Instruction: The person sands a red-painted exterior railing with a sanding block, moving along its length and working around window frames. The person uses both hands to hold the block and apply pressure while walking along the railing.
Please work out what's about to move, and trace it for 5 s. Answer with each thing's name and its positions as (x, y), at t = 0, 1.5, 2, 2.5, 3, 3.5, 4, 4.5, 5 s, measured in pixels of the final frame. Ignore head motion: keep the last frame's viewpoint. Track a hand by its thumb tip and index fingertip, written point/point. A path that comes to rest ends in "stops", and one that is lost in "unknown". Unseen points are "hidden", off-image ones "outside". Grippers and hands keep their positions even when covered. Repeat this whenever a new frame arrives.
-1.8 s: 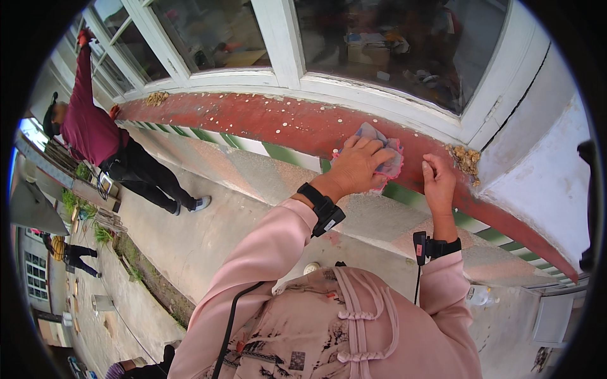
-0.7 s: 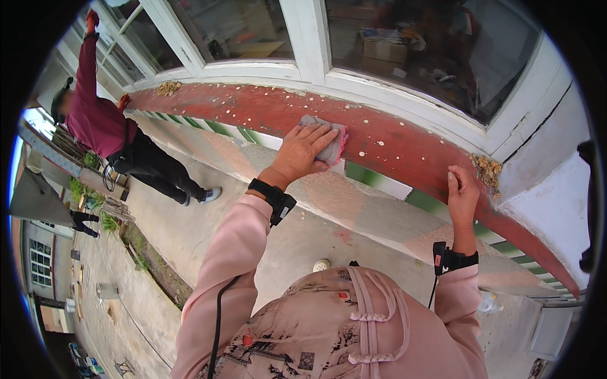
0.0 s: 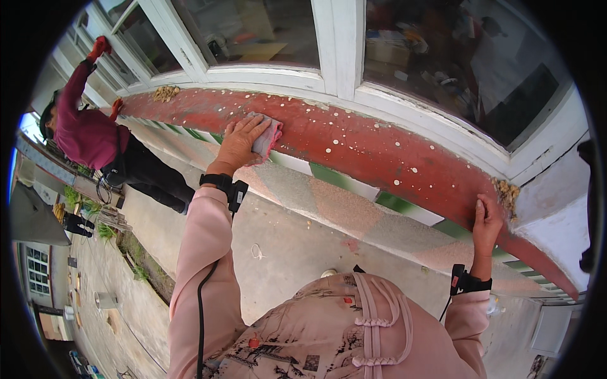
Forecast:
grey checked cloth with pink edging: (260, 137) (383, 178) (324, 153) (265, 136) (242, 132) (315, 154) (378, 178) (377, 177) (310, 153)
left hand: (255, 160)/(269, 121) (378, 203)/(408, 167) (319, 179)/(342, 140) (260, 160)/(277, 122) (241, 154)/(249, 116) (320, 183)/(333, 138) (383, 204)/(396, 159) (364, 197)/(386, 162) (309, 178)/(321, 135)

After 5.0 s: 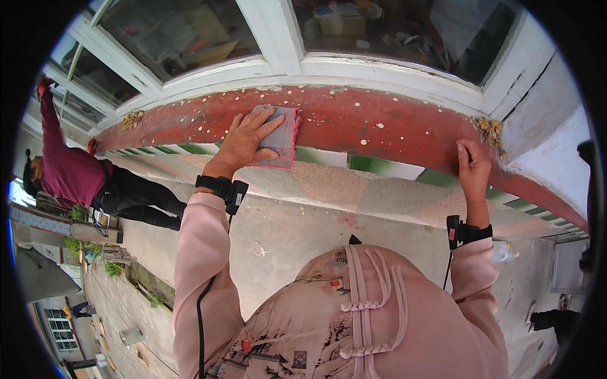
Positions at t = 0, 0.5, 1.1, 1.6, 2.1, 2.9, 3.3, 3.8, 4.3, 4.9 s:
grey checked cloth with pink edging: (273, 136) (264, 136) (396, 150) (402, 151) (404, 149) (441, 162) (472, 174) (423, 157) (334, 139) (314, 136)
left hand: (279, 161)/(281, 117) (278, 156)/(270, 116) (407, 168)/(404, 127) (299, 112)/(297, 104) (272, 109)/(270, 105) (262, 112)/(263, 105) (260, 113)/(261, 106) (268, 112)/(269, 106) (265, 112)/(270, 105) (260, 112)/(264, 103)
right hand: (460, 145)/(460, 142) (453, 142)/(454, 139) (448, 144)/(449, 141) (450, 144)/(451, 140) (367, 161)/(380, 125) (418, 182)/(424, 145) (454, 193)/(466, 156) (394, 178)/(410, 138) (307, 157)/(313, 123) (294, 147)/(296, 122)

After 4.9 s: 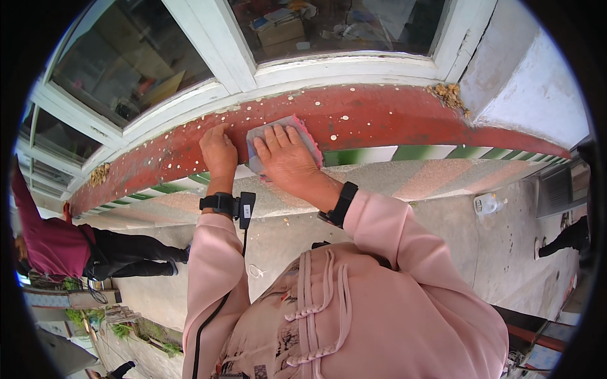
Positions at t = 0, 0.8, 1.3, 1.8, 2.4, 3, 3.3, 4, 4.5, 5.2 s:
grey checked cloth with pink edging: (283, 145) (425, 138) (441, 139) (356, 139) (269, 150) (355, 140) (416, 138) (375, 137) (293, 144) (356, 137)
right hand: (266, 161)/(262, 136) (415, 161)/(412, 126) (428, 160)/(427, 124) (336, 168)/(334, 127) (249, 166)/(246, 141) (343, 164)/(335, 131) (409, 158)/(404, 124) (361, 162)/(356, 127) (278, 170)/(269, 137) (345, 162)/(335, 128)

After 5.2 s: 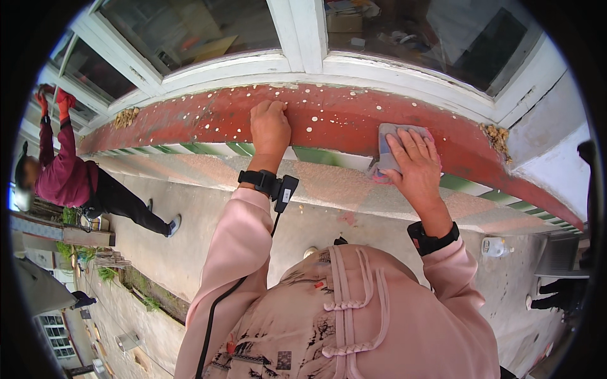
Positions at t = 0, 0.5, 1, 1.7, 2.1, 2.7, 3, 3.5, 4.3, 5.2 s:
grey checked cloth with pink edging: (404, 151) (422, 155) (422, 154) (312, 135) (252, 130) (323, 137) (299, 134) (256, 132) (403, 154) (349, 125)
left hand: (279, 111)/(283, 107) (279, 112)/(283, 107) (231, 114)/(235, 109) (211, 113)/(211, 108) (211, 114)/(212, 108) (212, 114)/(213, 109) (214, 114)/(214, 109) (209, 114)/(210, 110) (206, 115)/(207, 111) (266, 107)/(267, 105)
right hand: (387, 172)/(389, 137) (406, 176)/(412, 140) (402, 174)/(409, 138) (289, 157)/(291, 121) (233, 151)/(234, 119) (312, 156)/(304, 125) (281, 157)/(277, 122) (245, 145)/(236, 122) (389, 172)/(387, 138) (339, 129)/(335, 109)

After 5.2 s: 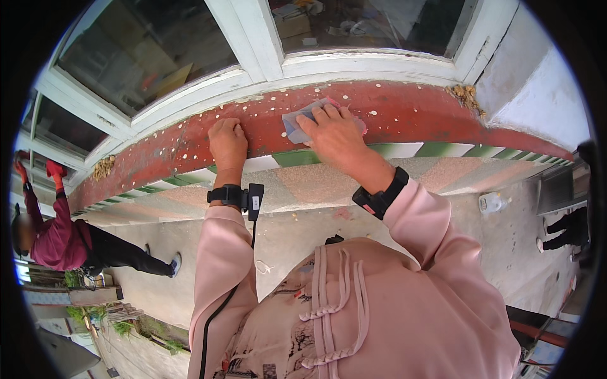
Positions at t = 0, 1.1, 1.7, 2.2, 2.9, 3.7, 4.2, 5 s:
grey checked cloth with pink edging: (321, 121) (297, 104) (434, 99) (375, 99) (439, 108) (435, 113) (435, 113) (365, 118)
left hand: (236, 125)/(238, 122) (237, 127)/(238, 122) (233, 127)/(235, 123) (234, 126)/(235, 122) (230, 128)/(232, 124) (218, 220)/(218, 221) (269, 224)/(268, 227) (259, 228)/(260, 228)
right hand: (312, 128)/(304, 109) (292, 132)/(280, 116) (425, 111)/(420, 92) (362, 121)/(358, 102) (427, 124)/(425, 106) (417, 126)/(418, 107) (417, 126)/(418, 108) (347, 140)/(344, 121)

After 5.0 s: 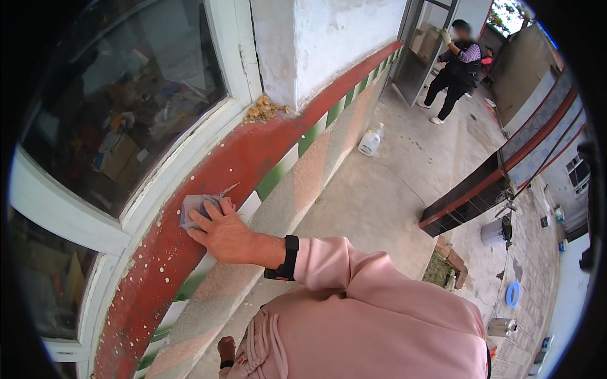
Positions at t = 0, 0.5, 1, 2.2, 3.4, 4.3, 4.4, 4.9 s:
grey checked cloth with pink edging: (204, 212) (230, 174) (221, 188) (240, 165) (194, 228) (340, 101) (339, 100) (304, 142)
left hand: (233, 337)/(233, 337) (239, 323)/(239, 324) (239, 315)/(239, 316) (241, 316)/(241, 317) (249, 337)/(251, 339) (240, 323)/(241, 323) (242, 319)/(243, 319) (244, 330)/(244, 329)
right hand: (208, 241)/(193, 229) (232, 200)/(219, 188) (221, 217)/(209, 204) (242, 191)/(230, 182) (206, 249)/(189, 243) (343, 103)/(346, 89) (339, 99)/(344, 86) (298, 152)/(304, 129)

